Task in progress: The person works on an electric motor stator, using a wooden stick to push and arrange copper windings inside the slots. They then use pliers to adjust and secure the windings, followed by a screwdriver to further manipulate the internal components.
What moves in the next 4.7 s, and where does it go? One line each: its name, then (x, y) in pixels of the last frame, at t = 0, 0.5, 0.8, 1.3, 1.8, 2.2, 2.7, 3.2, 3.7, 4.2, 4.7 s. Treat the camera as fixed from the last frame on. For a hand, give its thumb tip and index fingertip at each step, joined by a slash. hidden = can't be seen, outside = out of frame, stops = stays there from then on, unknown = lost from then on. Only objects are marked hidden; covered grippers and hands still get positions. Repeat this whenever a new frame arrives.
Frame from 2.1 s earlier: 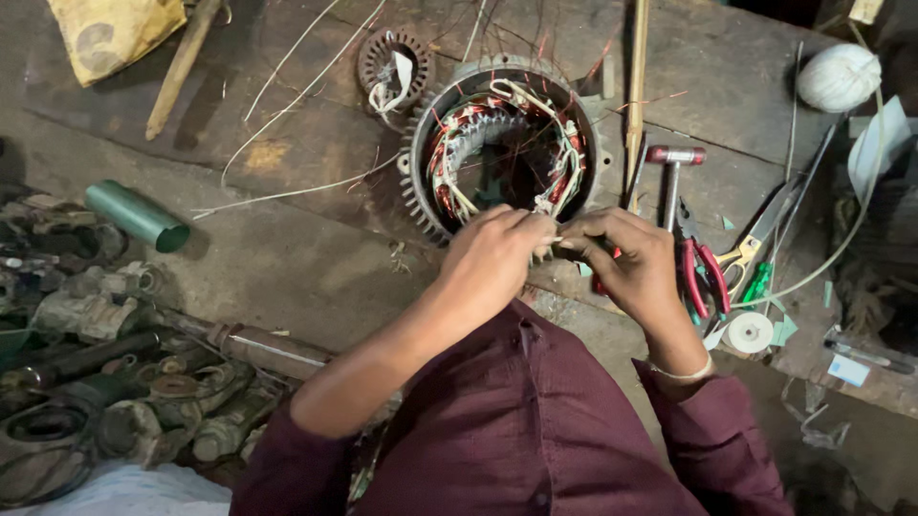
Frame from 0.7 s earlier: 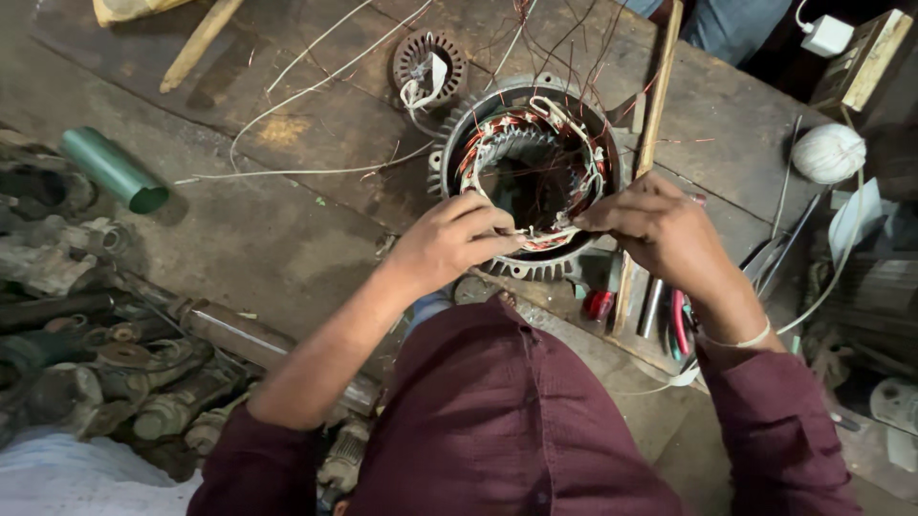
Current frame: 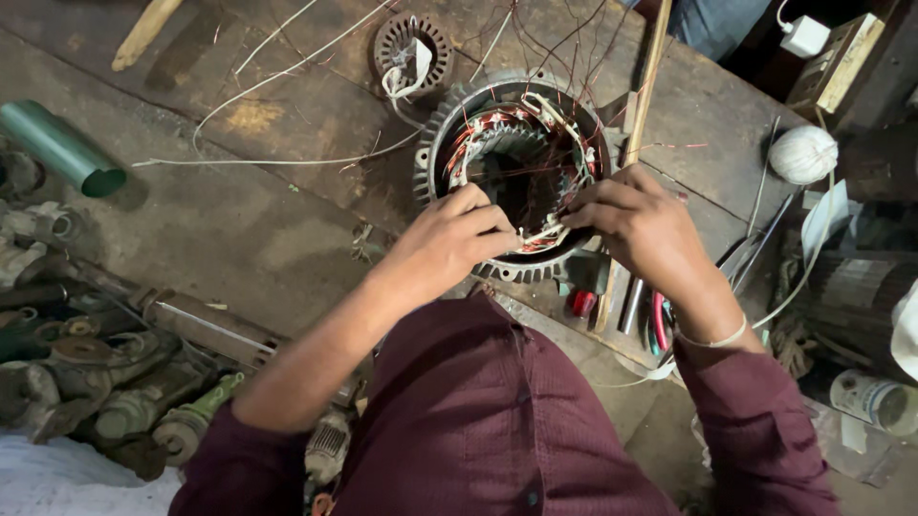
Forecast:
left hand: (493, 250)/(512, 244) (512, 242)/(530, 223) (513, 232)/(515, 227) (516, 282)/(495, 220) (459, 220)/(441, 174) (453, 120)/(474, 70) (505, 112)/(492, 108) (497, 296)/(525, 259) (486, 213)/(484, 215) (488, 216)/(481, 212) (480, 214)/(474, 211)
right hand: (597, 229)/(570, 220) (586, 244)/(570, 209) (562, 233)/(583, 215) (635, 244)/(628, 231) (585, 271)/(600, 249) (468, 331)/(494, 279) (487, 241)/(491, 211) (588, 314)/(578, 298) (497, 307)/(501, 224) (557, 291)/(555, 242) (568, 264)/(569, 209)

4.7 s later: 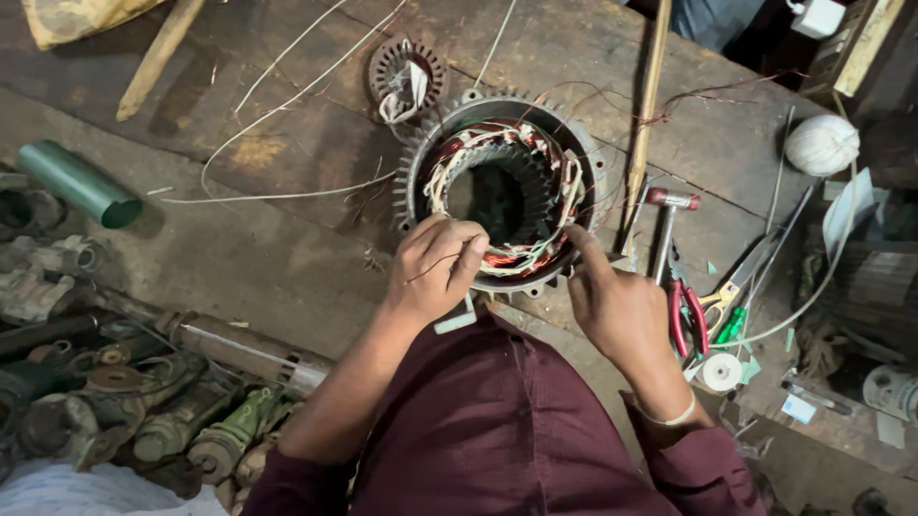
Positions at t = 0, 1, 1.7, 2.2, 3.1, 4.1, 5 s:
left hand: (483, 238)/(477, 236) (480, 271)/(470, 266) (480, 263)/(473, 255) (481, 266)/(470, 254) (479, 263)/(469, 253) (482, 261)/(473, 255) (553, 232)/(562, 198)
right hand: (577, 277)/(575, 223) (527, 320)/(512, 259) (524, 308)/(528, 233) (542, 306)/(550, 246) (614, 223)/(618, 200) (676, 193)/(663, 185) (593, 212)/(604, 191)

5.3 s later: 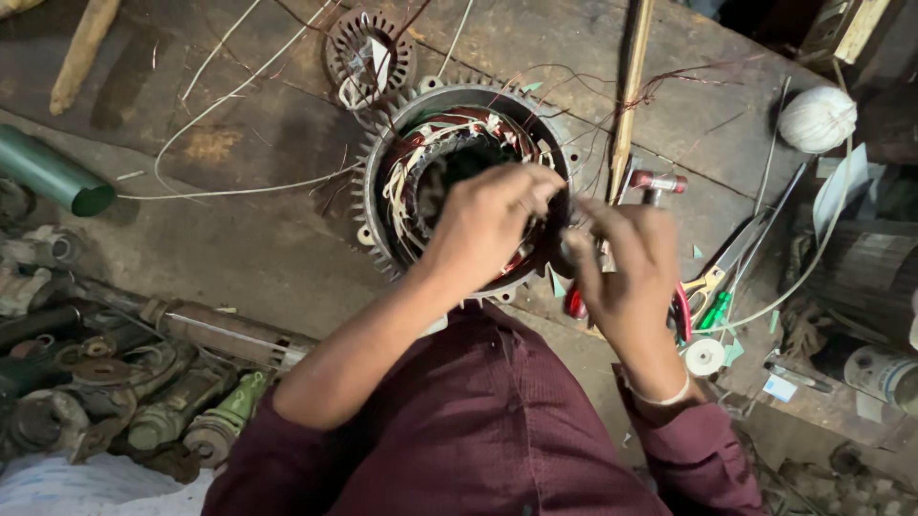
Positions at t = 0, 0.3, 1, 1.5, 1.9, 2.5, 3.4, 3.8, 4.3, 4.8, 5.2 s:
left hand: (551, 186)/(565, 176) (542, 175)/(547, 166) (549, 193)/(548, 185) (560, 150)/(552, 165) (571, 155)/(565, 171) (603, 208)/(598, 214) (534, 219)/(548, 208) (521, 217)/(536, 206) (513, 225)/(531, 208) (506, 228)/(522, 210) (502, 228)/(518, 216)
right hand: (563, 236)/(575, 209) (558, 270)/(550, 217) (549, 276)/(556, 218) (544, 282)/(557, 214) (549, 283)/(549, 226) (548, 277)/(563, 250) (538, 296)/(542, 250) (526, 314)/(519, 261) (525, 291)/(527, 232) (496, 315)/(493, 260) (513, 313)/(520, 236)

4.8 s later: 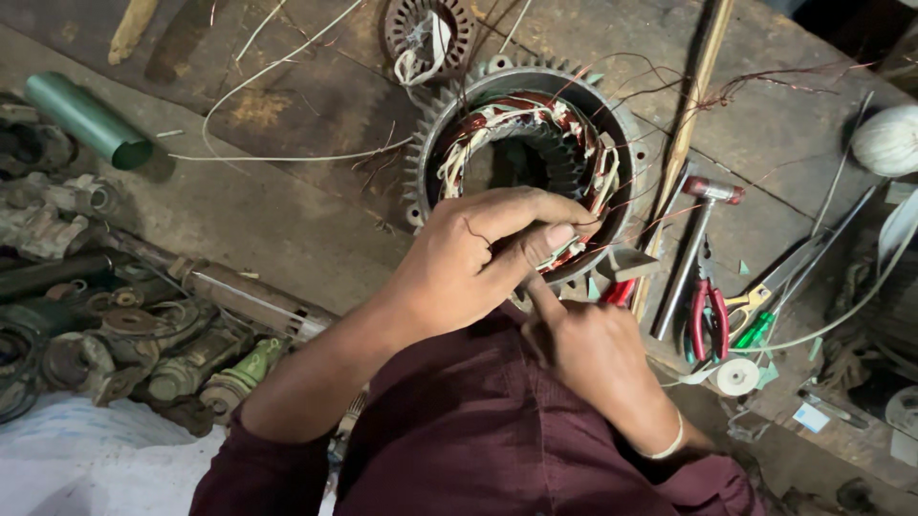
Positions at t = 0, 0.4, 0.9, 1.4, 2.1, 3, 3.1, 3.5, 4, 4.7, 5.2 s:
short white insulation sleeve: (841, 165) (841, 165) (841, 165) (841, 165) (841, 165) (841, 165) (841, 165) (841, 165) (787, 129) (549, 303) (538, 237)
left hand: (570, 232)/(586, 216) (567, 231)/(581, 221) (573, 230)/(589, 218) (552, 276)/(550, 249) (470, 312)/(474, 282) (569, 293)/(563, 277) (568, 293)/(563, 281) (514, 335)/(502, 321) (504, 298)/(489, 274) (517, 332)/(530, 323) (504, 306)/(516, 296)
right hand: (527, 321)/(530, 266) (545, 320)/(561, 244) (597, 271)/(612, 214) (620, 230)/(637, 240) (637, 285)/(600, 243) (561, 288)/(569, 279) (563, 286)/(573, 279) (813, 249)/(825, 247) (803, 195)/(826, 197) (598, 376)/(599, 373) (538, 294)/(540, 280)

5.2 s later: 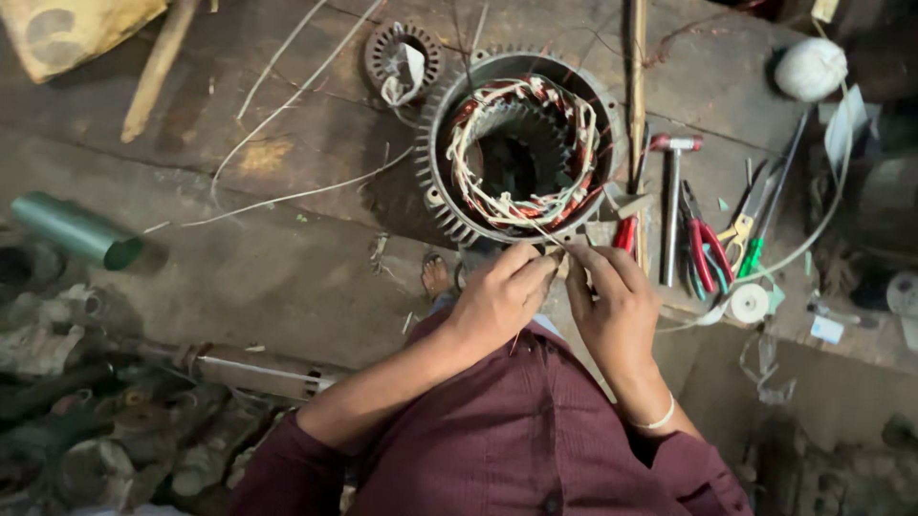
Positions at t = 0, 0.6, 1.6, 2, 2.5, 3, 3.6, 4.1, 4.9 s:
brass-handled scissors: (743, 224) (743, 224) (717, 298) (679, 298) (730, 215) stops
short white insulation sleeve: (548, 235) (764, 211) stops
long white insulation sleeve: (835, 204) (835, 204) (867, 224) (845, 215) stops
thin white sleeve piece: hidden hidden hidden hidden (766, 349) (757, 318) (808, 323) (817, 293) (807, 295)
left hand: (544, 281)/(554, 266) (604, 301)/(612, 288) (695, 233)/(692, 227) (681, 260)/(674, 253) (765, 371)/(784, 382) (540, 260)/(560, 250) (700, 333)/(728, 305) (688, 291)/(669, 280) (682, 291)/(672, 277)
right hand: (572, 261)/(573, 245) (636, 305)/(643, 283) (707, 309)/(706, 323) (692, 334)/(691, 353) (744, 315)/(701, 329) (753, 336)/(728, 325) (776, 322)/(777, 304) (745, 293)/(772, 279) (737, 288)/(771, 279)

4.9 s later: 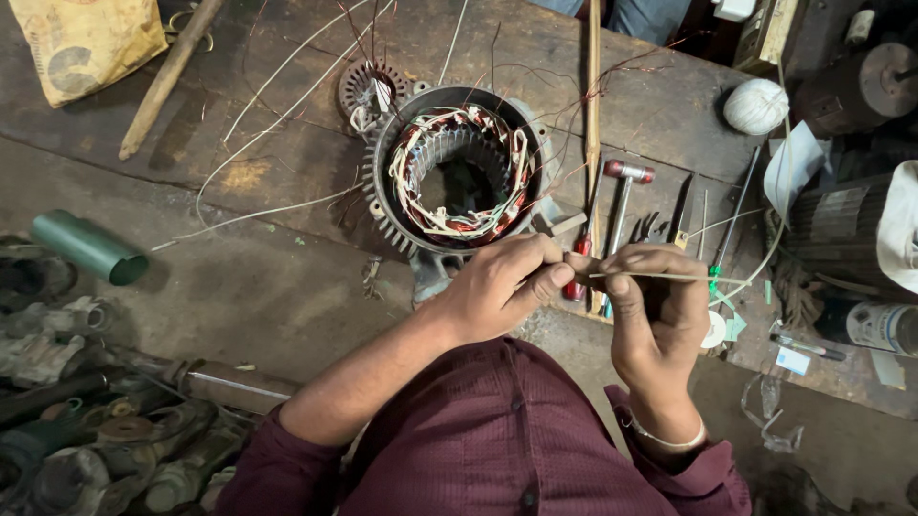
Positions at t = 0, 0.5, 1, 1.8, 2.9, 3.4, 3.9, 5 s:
brass-handled scissors: (680, 232) (680, 232) (680, 232) (680, 232) (680, 232) (680, 232) (680, 232) (611, 309)
long white insulation sleeve: (779, 236) (779, 236) (779, 236) (779, 234) (771, 243) (757, 228) (773, 253) (770, 258)
thin white sleeve piece: (667, 277) (521, 248) (443, 265) (422, 206) hidden hidden hidden hidden
left hand: (568, 278)/(566, 269) (487, 245)/(489, 226) (471, 290)/(481, 272) (446, 223)/(434, 224) (530, 264)/(541, 241) (527, 254)/(537, 232) (575, 278)/(589, 259) (588, 272)/(581, 269)
right hand: (614, 274)/(638, 264) (509, 258)/(519, 250) (493, 353)/(491, 328) (705, 265)/(715, 264) (596, 247)/(599, 235) (558, 239)/(549, 205) (599, 295)/(599, 284) (617, 344)/(635, 359)

